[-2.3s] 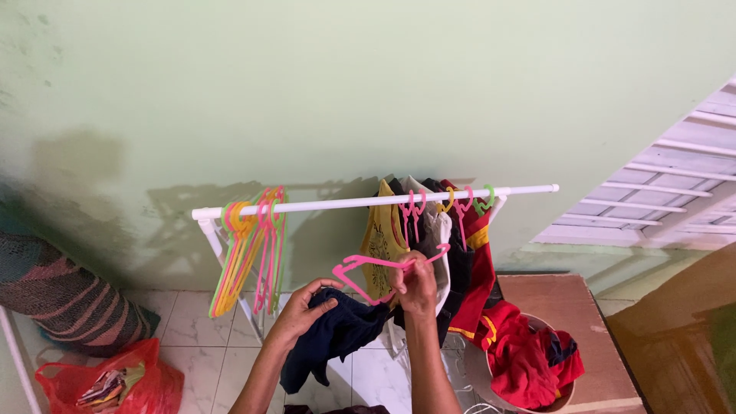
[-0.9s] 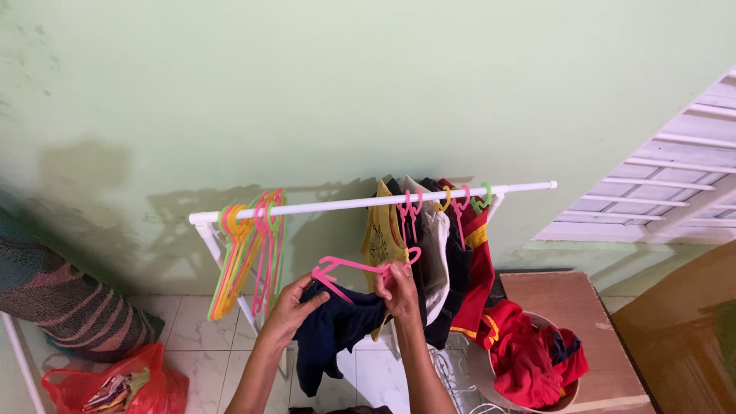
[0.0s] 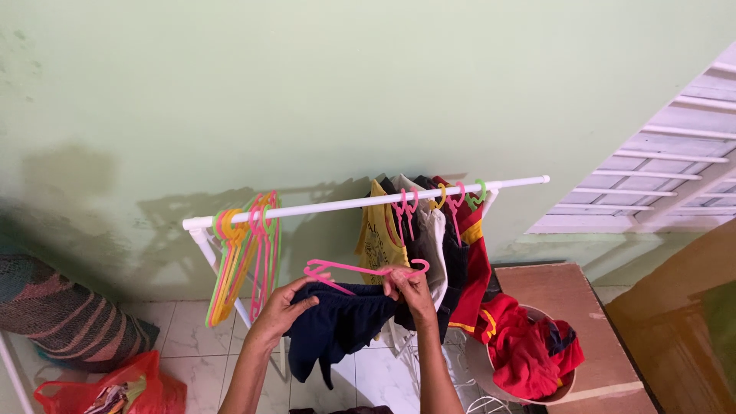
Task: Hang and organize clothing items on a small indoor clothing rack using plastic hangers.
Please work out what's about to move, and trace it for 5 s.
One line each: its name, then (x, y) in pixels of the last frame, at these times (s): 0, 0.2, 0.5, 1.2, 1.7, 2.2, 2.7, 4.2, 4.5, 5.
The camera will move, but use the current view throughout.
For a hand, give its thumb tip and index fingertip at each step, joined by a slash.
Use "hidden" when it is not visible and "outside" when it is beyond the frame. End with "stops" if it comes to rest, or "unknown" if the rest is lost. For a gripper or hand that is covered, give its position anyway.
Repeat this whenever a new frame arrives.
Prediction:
pink plastic hanger: (370, 271) (361, 279) (360, 280) (363, 292) (362, 302) (363, 297) (364, 305) (361, 309) (364, 308) (367, 305)
navy blue shorts: (337, 323) (332, 322) (328, 324) (338, 332) (341, 336) (344, 335) (344, 337) (352, 330) stops
left hand: (320, 301)/(325, 278) (320, 302)/(327, 280) (312, 298)/(316, 272) (303, 299)/(313, 273) (303, 312)/(313, 286) (308, 314)/(318, 286) (317, 318)/(327, 293) (315, 311)/(328, 292) (326, 306)/(340, 291) (327, 308)/(338, 286)
right hand: (395, 272)/(381, 273) (387, 277)/(372, 279) (382, 280)/(369, 282) (391, 290)/(381, 298) (385, 299)/(378, 307) (390, 296)/(385, 302) (375, 306)/(372, 309) (369, 317)/(370, 307) (362, 317)/(375, 317) (372, 308)/(370, 306)

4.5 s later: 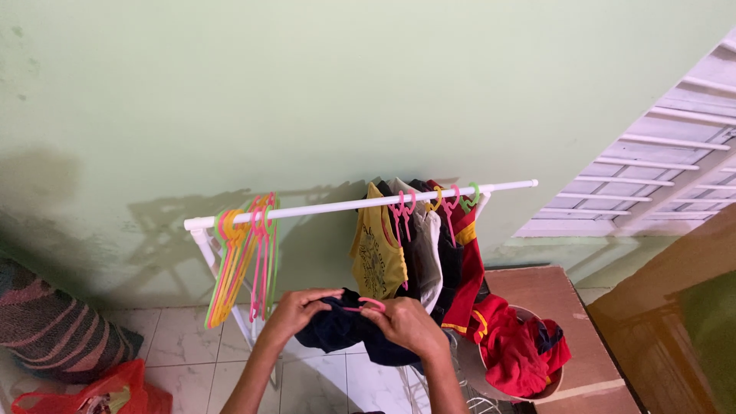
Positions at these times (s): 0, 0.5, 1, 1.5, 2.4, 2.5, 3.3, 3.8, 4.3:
pink plastic hanger: (366, 306) (369, 303) (368, 296) (363, 279) (373, 268) (373, 265) (374, 254) (378, 254) (382, 264)
navy blue shorts: (354, 328) (355, 332) (356, 324) (350, 311) (358, 310) (358, 308) (360, 303) (362, 300) (369, 306)
left hand: (327, 305)/(341, 290) (328, 306)/(340, 285) (324, 297)/(338, 285) (311, 282)/(323, 268) (328, 272)/(333, 256) (330, 269)/(334, 251) (329, 245)/(331, 237) (335, 242)/(337, 233) (344, 256)/(345, 246)
right hand: (365, 314)/(377, 314) (374, 305)/(371, 304) (375, 301)/(371, 291) (386, 303)/(386, 285) (403, 303)/(408, 284) (403, 303)/(409, 285) (399, 297)/(403, 280) (400, 299)/(405, 284) (407, 308)/(416, 292)

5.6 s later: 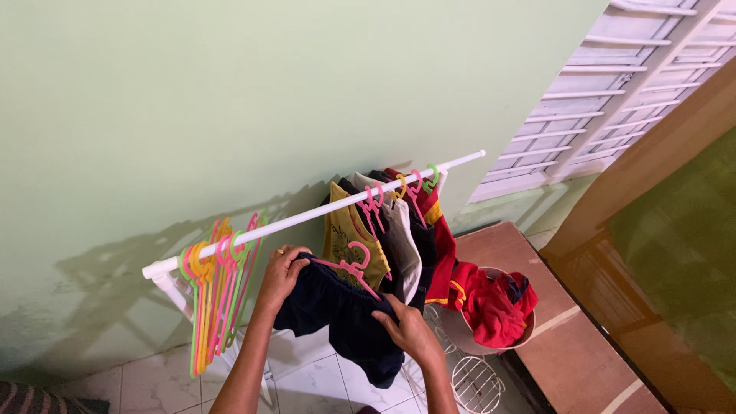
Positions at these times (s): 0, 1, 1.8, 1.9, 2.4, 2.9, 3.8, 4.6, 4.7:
pink plastic hanger: (352, 269) (353, 268) (348, 258) (347, 256) (346, 254) (345, 259) (339, 250) (339, 244) (340, 244)
left hand: (308, 260)/(308, 253) (318, 265)/(315, 249) (316, 251)/(313, 238) (316, 250)/(313, 237) (320, 250)/(303, 225) (329, 255)/(329, 250) (319, 245)/(324, 242) (324, 241)/(324, 237) (324, 241)/(324, 237)
right hand: (375, 313)/(381, 296) (381, 307)/(387, 294) (377, 298)/(383, 296) (375, 298)/(385, 298) (374, 295)/(383, 287) (373, 298)/(381, 287) (388, 286)/(378, 281) (371, 292)/(375, 281) (371, 292)/(377, 278)

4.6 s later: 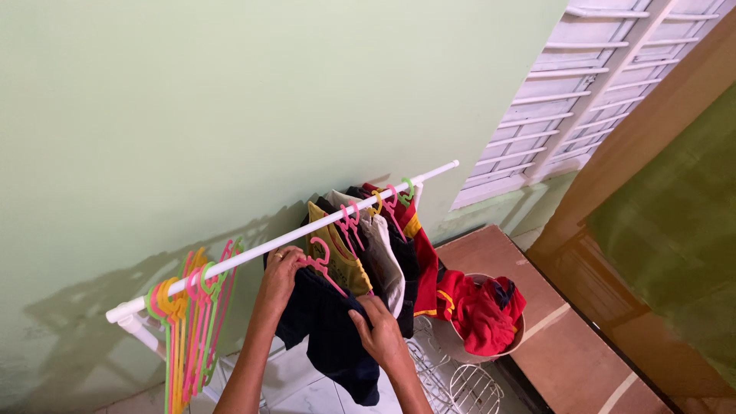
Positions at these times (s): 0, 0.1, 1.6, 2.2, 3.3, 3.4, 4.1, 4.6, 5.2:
pink plastic hanger: (319, 266) (319, 265) (317, 255) (315, 252) (321, 243) (326, 240) (328, 239) (331, 236) (332, 234)
navy blue shorts: (325, 324) (326, 324) (324, 321) (320, 316) (322, 307) (326, 304) (331, 297) (332, 297) (331, 292)
left hand: (303, 263)/(303, 258) (303, 263)/(303, 259) (302, 250)/(306, 246) (297, 247)/(299, 244) (309, 239)/(310, 225) (313, 242)/(300, 216) (316, 246)/(299, 218) stops
right hand: (353, 313)/(357, 301) (353, 313)/(358, 297) (351, 310)/(355, 286) (343, 307)/(347, 282) (344, 294)/(350, 270) (348, 293)/(352, 268) (346, 293)/(356, 265) (349, 292)/(356, 266) (343, 298)/(355, 268)

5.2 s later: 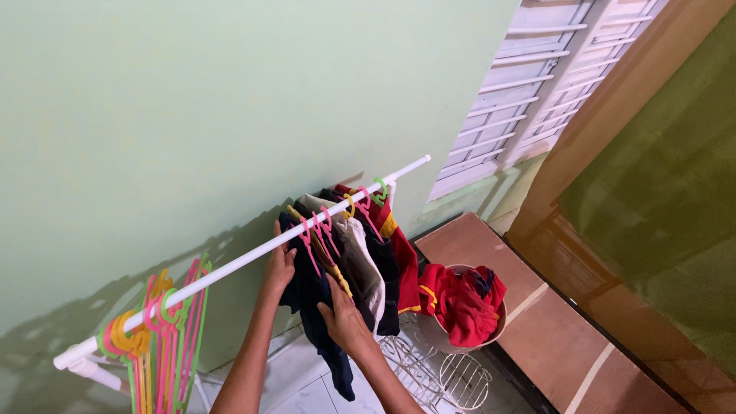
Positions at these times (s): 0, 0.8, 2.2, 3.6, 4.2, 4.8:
left hand: (296, 250)/(274, 220) (292, 249)/(282, 229) (281, 237)/(271, 220) (276, 226)/(273, 216) (279, 229)/(271, 216) (275, 251)/(262, 236)
right hand: (320, 306)/(331, 274) (326, 312)/(331, 291) (322, 312)/(332, 319) (318, 314)/(330, 324) (319, 315)/(332, 314) (326, 319)/(333, 303)

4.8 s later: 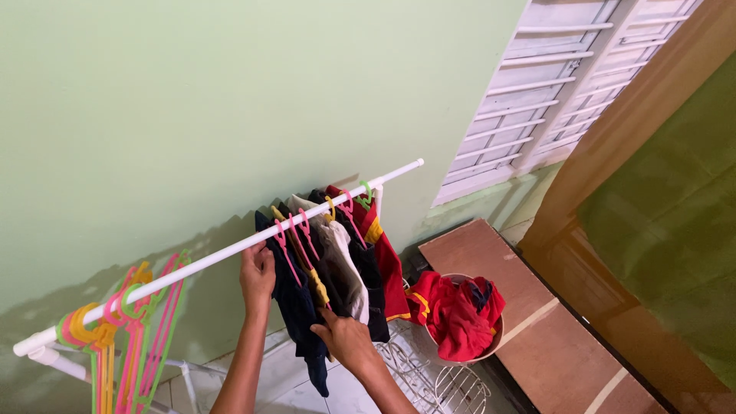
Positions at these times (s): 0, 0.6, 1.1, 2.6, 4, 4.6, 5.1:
left hand: (269, 252)/(256, 237) (282, 271)/(277, 257) (328, 275)/(324, 261) (410, 289)/(413, 275) (410, 299)/(411, 281) (408, 302)/(409, 281) (405, 305)/(407, 286)
right hand: (313, 327)/(323, 310) (344, 304)/(344, 291) (374, 300)/(376, 279) (470, 298)/(471, 289) (457, 318)/(466, 315) (504, 303)/(501, 301) (520, 294)/(502, 289)

